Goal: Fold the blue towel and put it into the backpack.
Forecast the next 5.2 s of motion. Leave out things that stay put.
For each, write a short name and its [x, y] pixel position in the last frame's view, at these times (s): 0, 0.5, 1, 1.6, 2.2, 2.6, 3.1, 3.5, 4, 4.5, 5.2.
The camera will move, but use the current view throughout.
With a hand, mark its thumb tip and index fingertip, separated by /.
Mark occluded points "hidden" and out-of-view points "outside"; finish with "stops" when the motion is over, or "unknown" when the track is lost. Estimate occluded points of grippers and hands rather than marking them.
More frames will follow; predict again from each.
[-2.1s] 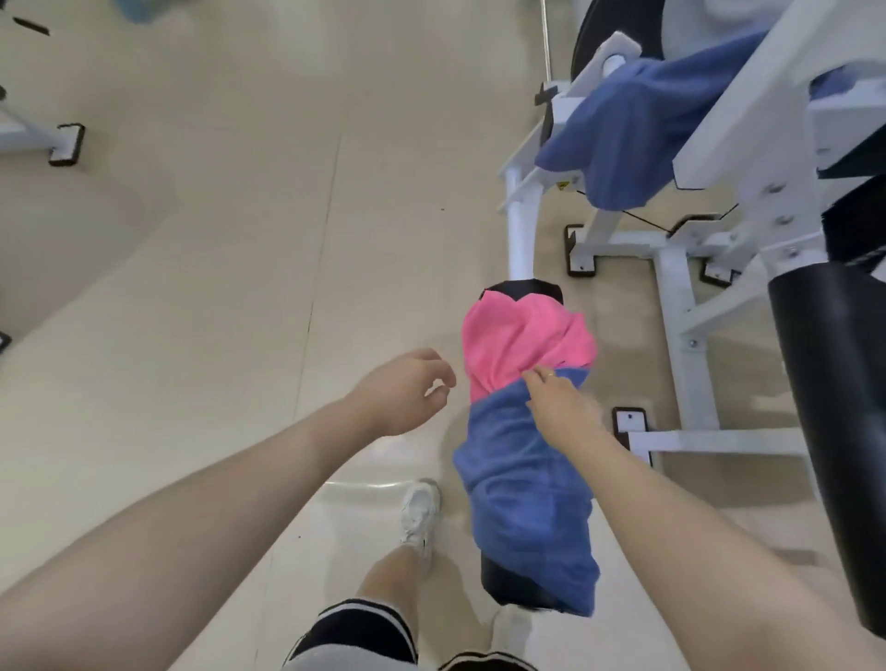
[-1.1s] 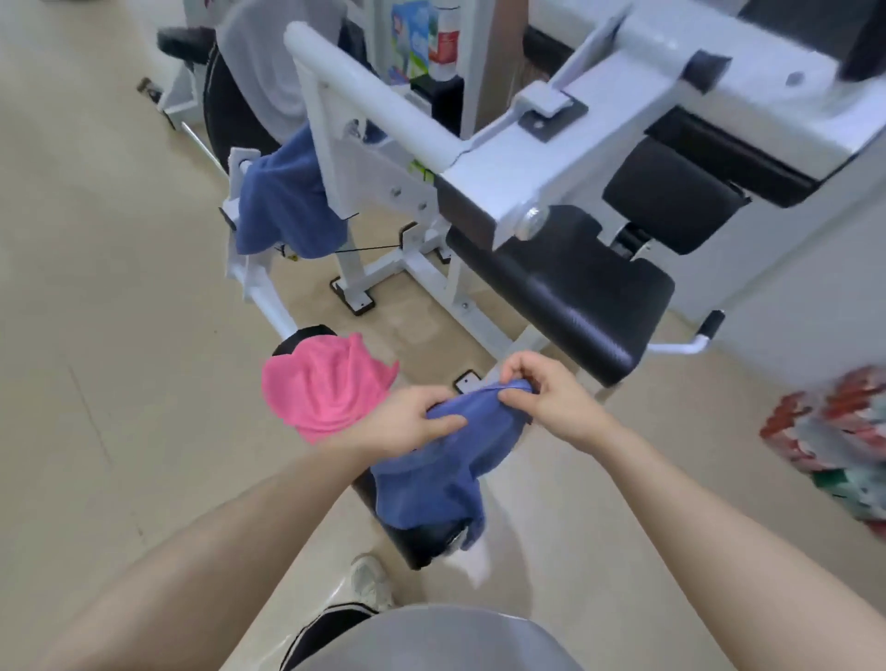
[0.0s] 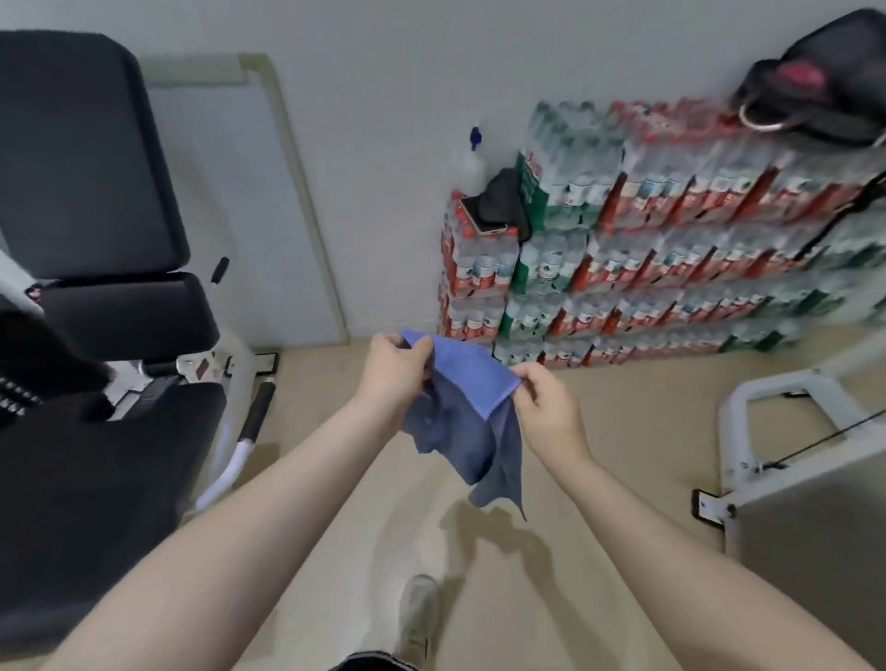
blue towel: [467, 412] [562, 335] [676, 268] [708, 189] [646, 129] [646, 132] [630, 125] [637, 128] [660, 132] [612, 142] [605, 111]
left hand: [429, 341]/[427, 349] [603, 260]/[591, 265] [675, 230]/[665, 220] [655, 119]/[664, 123] [597, 69]/[585, 83] [558, 94]/[563, 78] [704, 113]/[691, 115] [712, 129]/[684, 104] [589, 104]/[574, 112] [538, 147]/[541, 176] [542, 113]/[531, 107]
right hand: [518, 386]/[503, 389] [596, 293]/[594, 293] [680, 224]/[669, 227] [788, 174]/[779, 169] [730, 78]/[718, 83] [693, 79]/[694, 85] [708, 116]/[702, 110] [735, 82]/[734, 86] [616, 81]/[606, 91] [533, 104]/[525, 118] [540, 107]/[539, 114]

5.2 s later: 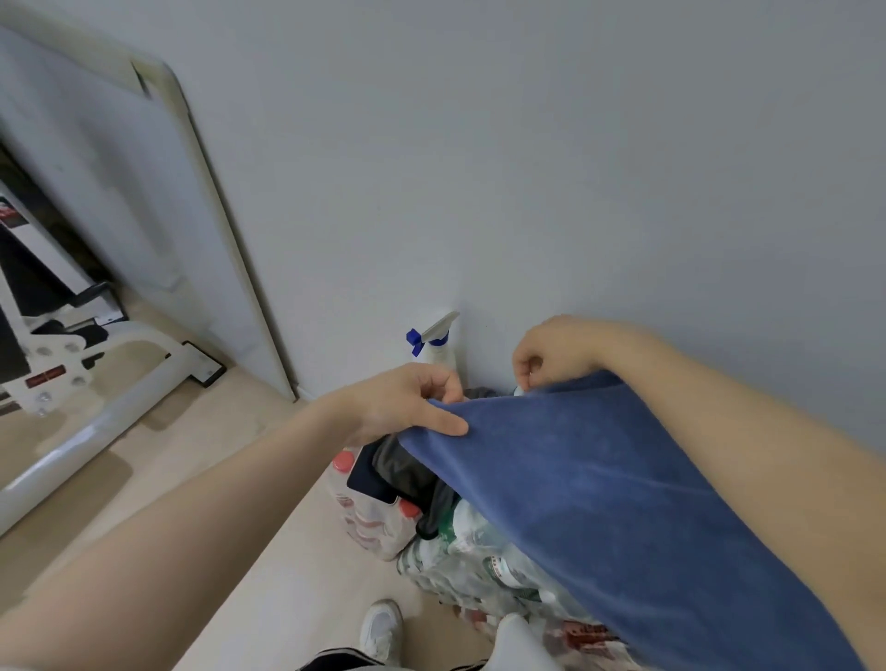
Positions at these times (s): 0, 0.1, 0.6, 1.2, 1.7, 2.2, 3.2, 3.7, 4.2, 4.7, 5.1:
blue towel: [623, 526] [629, 527] [608, 520] [589, 478] [632, 512] outside [728, 605] [719, 574] [704, 584] [759, 626] outside
left hand: [466, 432]/[439, 413] [462, 460]/[440, 435] [462, 385]/[432, 424] [432, 396]/[414, 398] [470, 332]/[470, 349] outside [735, 460]/[712, 434] [694, 426]/[689, 416] [637, 421]/[643, 415] [630, 453]/[622, 449] [648, 584]/[655, 652]
right hand: [530, 380]/[521, 391] [531, 365]/[524, 369] [525, 337]/[523, 344] [531, 282]/[520, 288] [573, 236]/[558, 237] outside outside [882, 551]/[883, 556] [844, 535]/[861, 534] outside outside

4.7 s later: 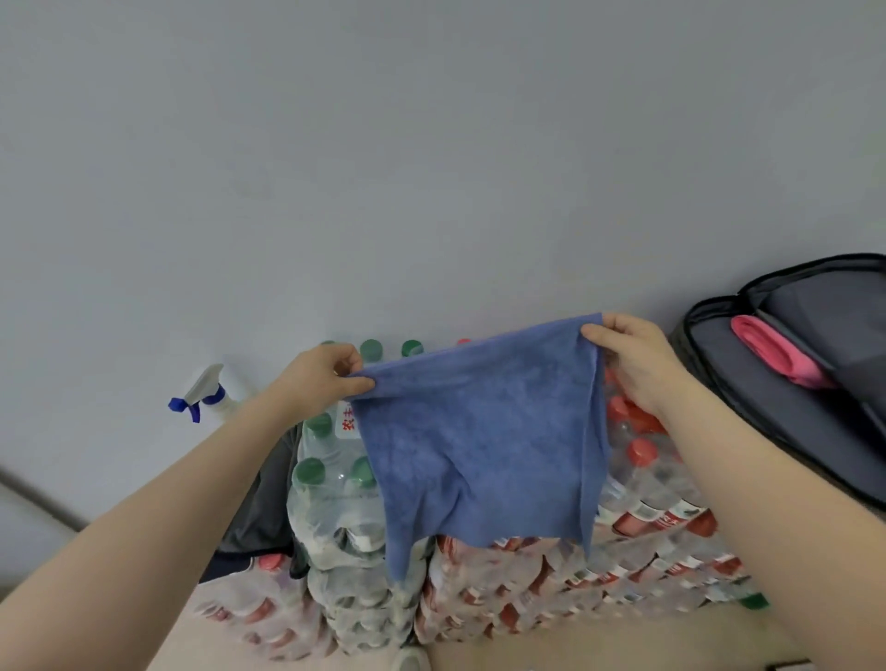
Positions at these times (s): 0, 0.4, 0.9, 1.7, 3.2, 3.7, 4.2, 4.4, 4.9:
blue towel: [485, 436] [519, 531] [475, 529] [452, 426] [465, 439] [486, 467] [505, 472] [505, 465] [480, 409]
left hand: [369, 383]/[352, 381] [336, 437]/[335, 467] [307, 420]/[316, 411] [382, 341]/[374, 320] [333, 499]/[337, 528] [305, 540]/[328, 528] [374, 539]/[377, 504] [356, 479]/[361, 503] [366, 354]/[370, 373]
right hand: [577, 331]/[577, 328] [684, 420]/[709, 442] [608, 403]/[617, 390] [519, 321]/[527, 309] [564, 482]/[553, 481] [641, 511]/[645, 515] [655, 514]/[645, 487] [641, 469]/[639, 466] [586, 363]/[574, 361]

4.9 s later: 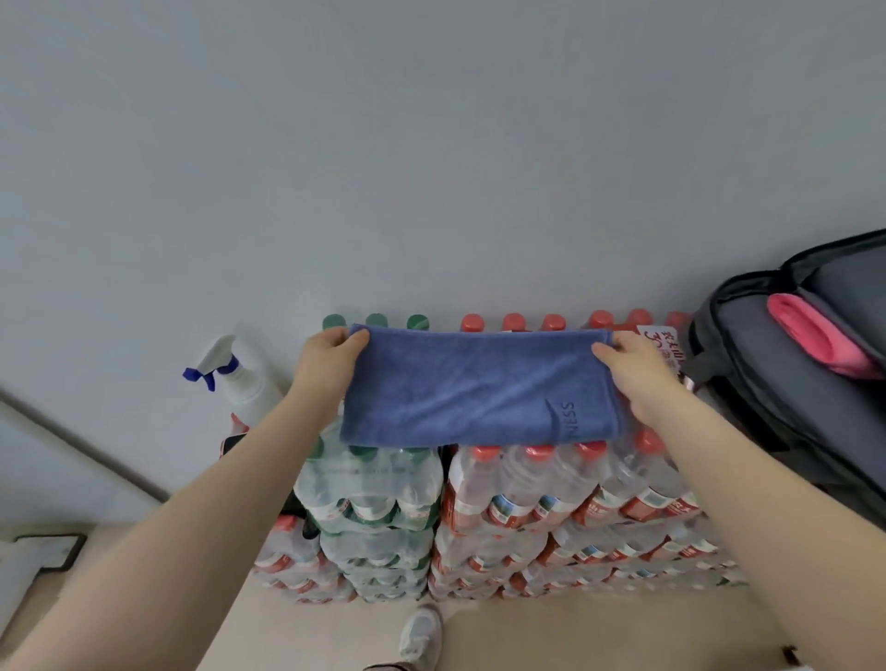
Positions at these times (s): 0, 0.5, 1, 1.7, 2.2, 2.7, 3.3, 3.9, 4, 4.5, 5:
blue towel: [479, 387] [471, 383] [466, 375] [482, 374] [522, 363] [485, 379] [475, 371] [537, 373] [539, 372] [535, 365] [530, 360]
left hand: [363, 329]/[366, 349] [361, 321]/[357, 326] [451, 358]/[445, 332] [484, 380]/[467, 325] [573, 412]/[570, 339] [467, 328]/[477, 318] [465, 341]/[458, 337] [544, 315]/[544, 327] [551, 333]/[551, 352] [549, 411]/[560, 326] [521, 404]/[544, 353]
right hand: [595, 342]/[583, 340] [574, 331]/[577, 339] [453, 360]/[454, 327] [561, 361]/[565, 368] [618, 330]/[623, 341] [513, 352]/[526, 352] [494, 344]/[512, 313] [574, 320]/[550, 319] [587, 325]/[567, 322] [558, 388]/[551, 351] [545, 419]/[535, 377]

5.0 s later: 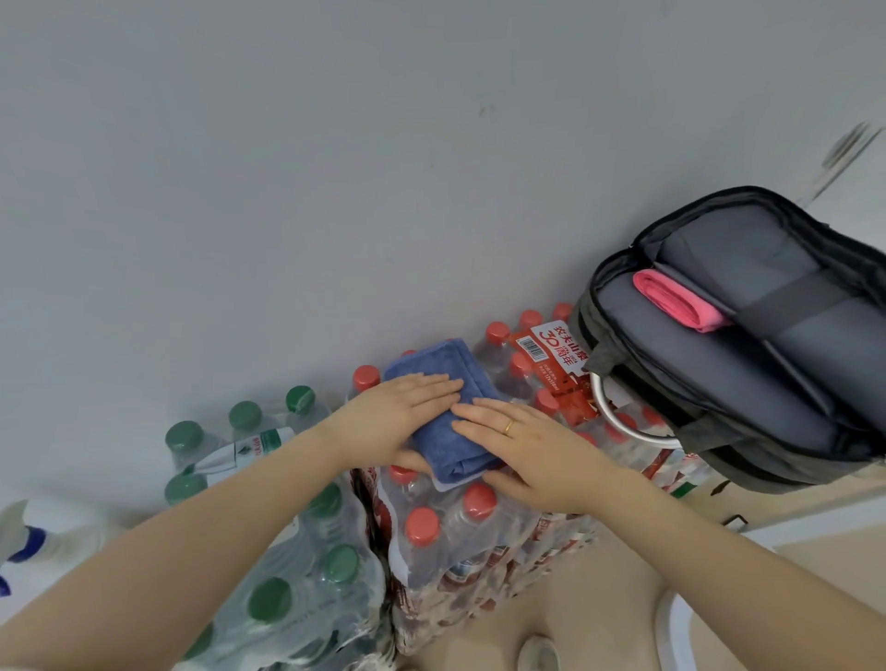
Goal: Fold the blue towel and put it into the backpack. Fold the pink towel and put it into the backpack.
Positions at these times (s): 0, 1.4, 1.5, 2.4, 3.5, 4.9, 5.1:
blue towel: [446, 408] [744, 359] [746, 358] [821, 367] [744, 342] stops
gray backpack: [741, 336] [800, 339] [808, 337] [828, 324] [855, 324] hidden hidden
left hand: [451, 464]/[457, 392] [777, 338]/[790, 276] [783, 334]/[793, 275] [821, 383]/[794, 350] [672, 343]/[652, 335] unknown
right hand: [482, 473]/[456, 424] [770, 387]/[781, 338] [785, 391]/[783, 344] [840, 287]/[834, 260] [767, 344]/[767, 316] unknown

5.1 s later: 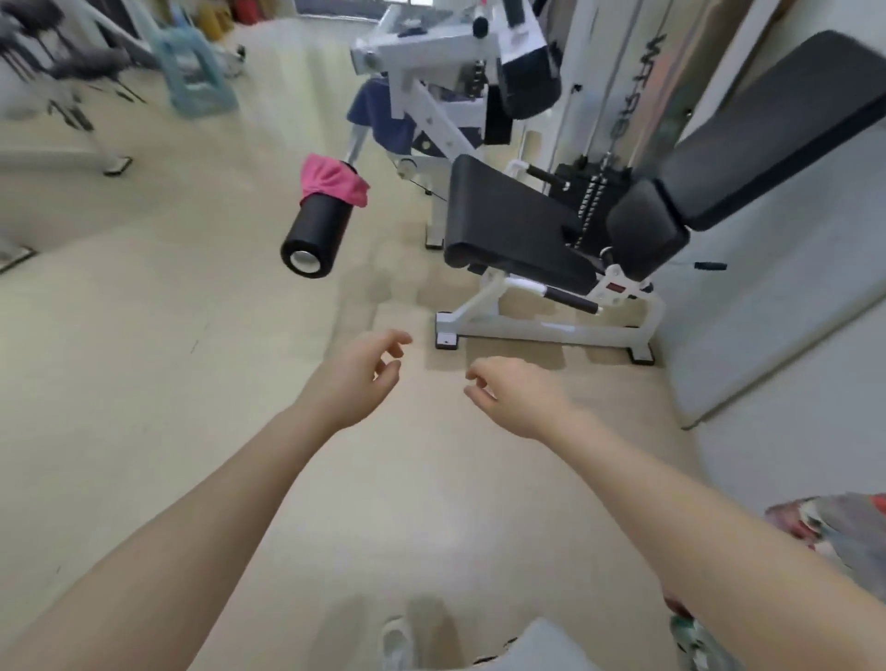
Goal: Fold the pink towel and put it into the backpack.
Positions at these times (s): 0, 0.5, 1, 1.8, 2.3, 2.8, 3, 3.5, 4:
pink towel: [332, 181] [332, 181] [332, 181] [320, 187] [317, 128] [368, 177] [386, 223] [493, 301] [668, 367]
left hand: [391, 361]/[409, 338] [237, 231]/[250, 218] [229, 120]/[238, 116] [284, 145]/[290, 148] [307, 108]/[317, 109] [374, 126]/[378, 125] [418, 170]/[425, 173] [551, 238]/[574, 237] [752, 325]/[733, 312]
right hand: [466, 375]/[465, 364] [307, 232]/[308, 227] [290, 134]/[297, 134] [318, 161]/[329, 160] [315, 116]/[315, 116] [379, 171]/[378, 168] [401, 207]/[405, 223] [539, 251]/[543, 249] [745, 358]/[735, 345]

